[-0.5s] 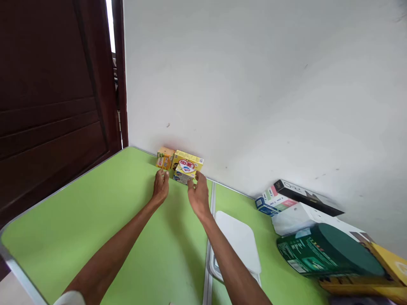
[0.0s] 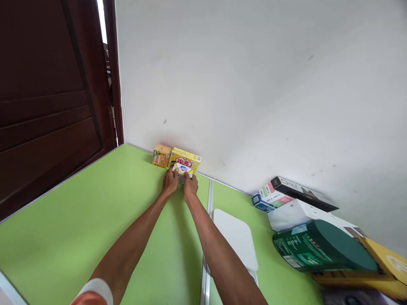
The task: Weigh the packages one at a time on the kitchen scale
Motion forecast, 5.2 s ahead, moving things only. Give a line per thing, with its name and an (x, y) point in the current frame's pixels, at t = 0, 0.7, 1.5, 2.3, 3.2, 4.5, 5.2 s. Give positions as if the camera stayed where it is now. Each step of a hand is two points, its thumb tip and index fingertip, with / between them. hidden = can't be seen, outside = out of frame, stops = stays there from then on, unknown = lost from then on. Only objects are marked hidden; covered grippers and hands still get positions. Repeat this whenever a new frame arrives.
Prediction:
white and yellow soap box: (183, 171) (252, 234) (241, 236) (241, 236) (255, 238) (310, 280) (310, 280)
left hand: (176, 170)/(176, 166) (242, 233)/(232, 212) unknown
right hand: (187, 173)/(185, 173) (267, 243)/(253, 224) (293, 267)/(270, 248) (277, 269)/(271, 247) (292, 283)/(292, 254) outside (181, 190)/(184, 181)

